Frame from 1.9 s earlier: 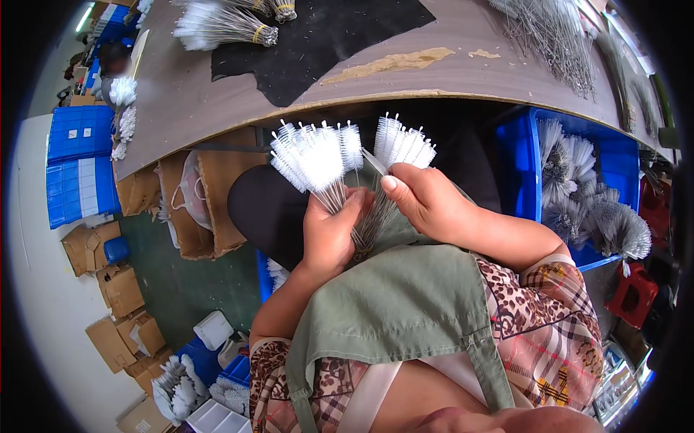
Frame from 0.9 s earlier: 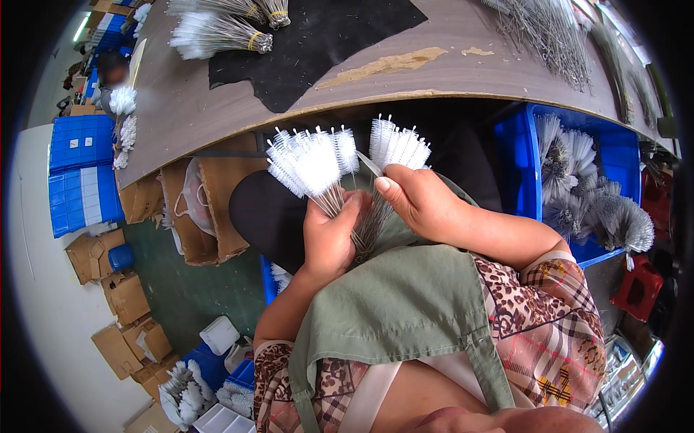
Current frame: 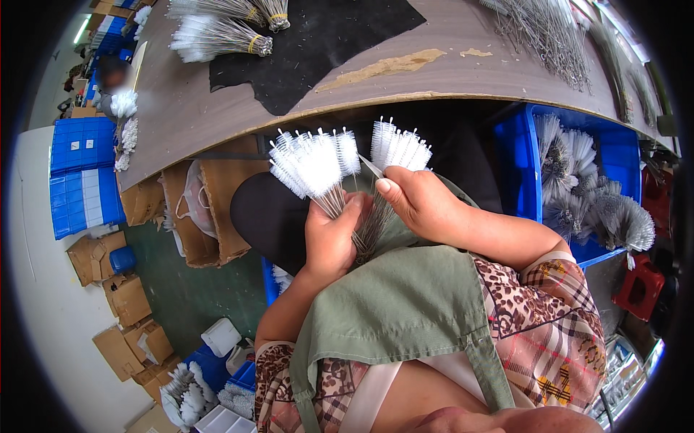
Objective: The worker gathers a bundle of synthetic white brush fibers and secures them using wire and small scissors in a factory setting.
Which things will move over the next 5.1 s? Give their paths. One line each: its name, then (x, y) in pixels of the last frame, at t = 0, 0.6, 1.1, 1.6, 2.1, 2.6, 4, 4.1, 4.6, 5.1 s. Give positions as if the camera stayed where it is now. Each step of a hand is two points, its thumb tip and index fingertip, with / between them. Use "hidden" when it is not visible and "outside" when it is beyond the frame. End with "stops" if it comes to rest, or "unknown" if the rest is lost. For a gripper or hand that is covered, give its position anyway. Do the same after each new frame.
bundle of white wire brushes: (347, 187) (361, 183) (355, 186) (357, 187) (354, 188) (367, 189) (364, 188) stops
small blue-handled scissors: (372, 168) (370, 95) (382, 106) (371, 112) (382, 120) (351, 110) (338, 112) (348, 115) (363, 115) (358, 113)
left hand: (356, 199)/(349, 192) (359, 193)/(364, 189) (353, 198)/(351, 192) (356, 203)/(351, 195) (346, 201)/(348, 197) (369, 209)/(364, 205) (361, 215)/(355, 208) (359, 215)/(359, 209) (349, 209)/(349, 207) (350, 209)/(345, 206)
right hand: (378, 185)/(395, 195) (359, 134)/(360, 124) (374, 157)/(361, 129) (367, 160)/(369, 142) (372, 158)/(375, 149) (341, 143)/(357, 136) (337, 159)/(347, 143) (352, 167)/(361, 145) (362, 166)/(357, 147) (361, 162)/(339, 139)

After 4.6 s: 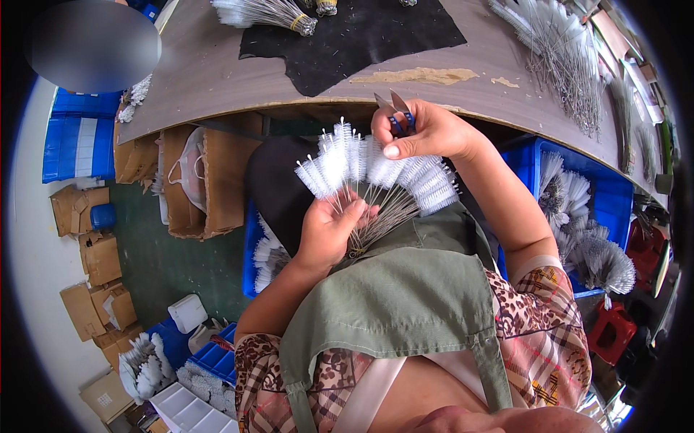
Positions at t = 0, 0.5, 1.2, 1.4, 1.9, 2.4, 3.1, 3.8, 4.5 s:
bundle of white wire brushes: (371, 186) (371, 187) (377, 191) (369, 192) (374, 196) (384, 190) (407, 180) (236, 237) (296, 265)
small blue-handled scissors: (396, 114) (391, 111) (349, 108) (385, 112) (381, 114) (367, 99) (398, 64) hidden hidden
left hand: (357, 203)/(356, 201) (358, 203)/(353, 199) (369, 208)/(365, 202) (354, 200)/(353, 194) (357, 198)/(361, 186) (372, 203)/(371, 196) (394, 225)/(378, 177) (244, 275)/(226, 250) (311, 285)/(281, 283)
right hand: (384, 162)/(383, 142) (384, 157)/(366, 131) (343, 133)/(349, 121) (378, 150)/(359, 130) (382, 154)/(361, 134) (355, 121)/(365, 95) (390, 79)/(385, 84) outside outside

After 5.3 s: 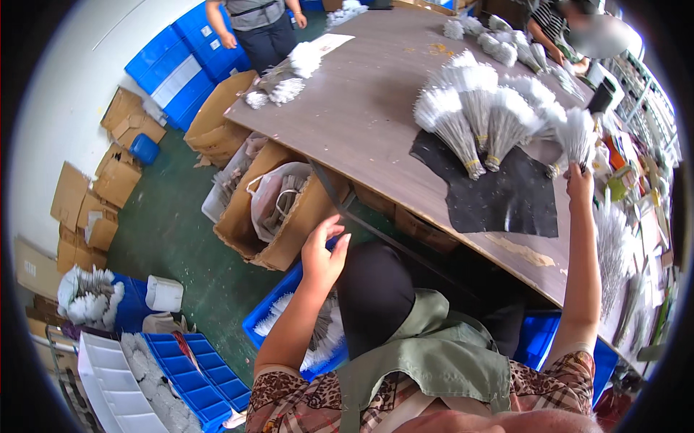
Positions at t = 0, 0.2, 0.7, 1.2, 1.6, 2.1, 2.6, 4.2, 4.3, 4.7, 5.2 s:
small blue-handled scissors: hidden (595, 201) (507, 298) (509, 289) (521, 286) (518, 288) (513, 293) (608, 251) (604, 256) (525, 290) (514, 307)
bundle of white wire brushes: (578, 143) (592, 152) (483, 258) (465, 280) (459, 280) (468, 292) (452, 294) (463, 281) (460, 280) (466, 283) (452, 277)
left hand: (346, 237)/(336, 218) (432, 251)/(431, 227) (477, 285)/(477, 268) (462, 293)/(477, 272) (451, 311)/(455, 276) (455, 291)/(460, 273) (442, 287)/(446, 276) (455, 289)/(467, 268) (450, 286)/(466, 270) (464, 285)/(468, 269) (428, 263)/(444, 257)
right hand: (571, 163)/(568, 171) (580, 195)/(573, 196) (487, 300)/(486, 282) (485, 301)/(486, 275) (498, 292)/(499, 275) (492, 292)/(495, 283) (490, 294)/(489, 290) (598, 244)/(595, 240) (594, 249)/(587, 244) (505, 295)/(501, 291) (495, 305)/(498, 299)

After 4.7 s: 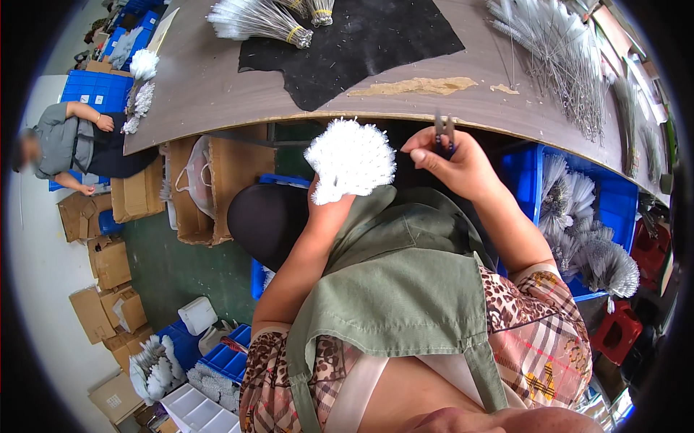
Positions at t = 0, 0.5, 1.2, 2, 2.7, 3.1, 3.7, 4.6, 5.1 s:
small blue-handled scissors: (444, 135) (435, 164) (422, 191) (420, 186) (394, 122) (397, 130) (509, 15) (467, 84) (440, 126)
bundle of white wire brushes: (350, 162) (344, 161) (348, 164) (346, 160) (365, 182) (375, 189) (367, 195) (356, 188) (357, 187)
left hand: (367, 161)/(364, 141) (315, 159)/(335, 141) (369, 195)/(354, 158) (363, 196)/(352, 175) (364, 202)/(354, 179) (371, 214)/(362, 187) (369, 226)/(365, 189) (361, 218)/(354, 181) (337, 194)/(339, 176)
right hand: (414, 154)/(409, 151) (405, 172)/(405, 164) (402, 180)/(401, 170) (425, 159)/(415, 148) (373, 147)/(373, 138) (376, 143)/(377, 137) (468, 32)/(464, 32) (493, 26)/(487, 30) (415, 146)/(412, 139)

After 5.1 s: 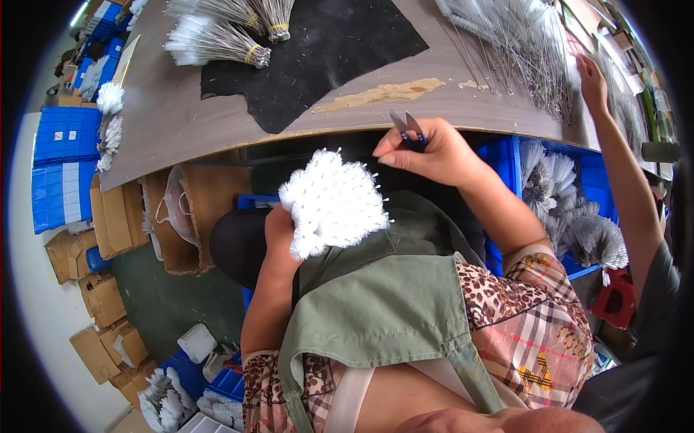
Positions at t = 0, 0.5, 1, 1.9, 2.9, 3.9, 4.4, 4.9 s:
small blue-handled scissors: (410, 132) (408, 127) (401, 156) (407, 121) (392, 123) (366, 146) (350, 153) (348, 143)
bundle of white wire brushes: (333, 204) (327, 197) (344, 204) (342, 199) (323, 177) (327, 182) (341, 192) (345, 194)
left hand: (314, 213)/(313, 194) (345, 231)/(328, 192) (343, 224)/(330, 195) (340, 219)/(325, 190) (336, 208)/(311, 180) (336, 217)/(310, 190) (332, 220)/(326, 204) (324, 210)/(332, 214)
right hand: (386, 157)/(383, 150) (380, 163)/(377, 158) (375, 170)/(381, 163) (381, 135)/(372, 137) (366, 150)/(363, 141) (342, 184)/(330, 171) (331, 187)/(333, 168) (343, 170)/(341, 161)

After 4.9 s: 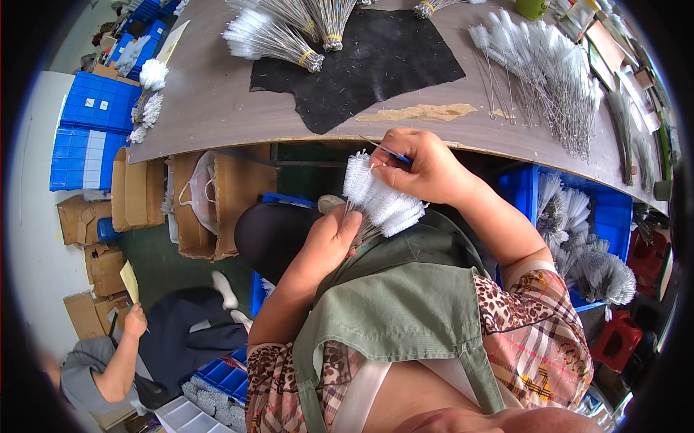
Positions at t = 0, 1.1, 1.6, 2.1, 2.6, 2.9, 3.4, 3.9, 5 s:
small blue-handled scissors: (388, 152) (407, 154) (423, 157) (425, 175) (449, 132) (486, 152) (535, 219) (490, 203) (467, 186)
bundle of white wire brushes: (376, 199) (366, 191) (364, 189) (378, 198) (367, 182) (384, 137) (457, 106) (471, 94) (476, 93)
left hand: (356, 210)/(361, 217) (350, 209)/(337, 204) (351, 211)/(326, 198) (360, 219)/(341, 209) (357, 214)/(344, 198) (394, 186)/(382, 147) (467, 143)/(467, 123) (495, 135)/(498, 128) (488, 123)/(482, 120)
right hand: (380, 175)/(380, 167) (381, 175)/(381, 165) (396, 175)/(396, 171) (398, 195)/(397, 190) (419, 140)/(411, 142) (465, 153)/(453, 156) (524, 202)/(513, 199) (481, 195)/(481, 188) (466, 194)/(473, 188)

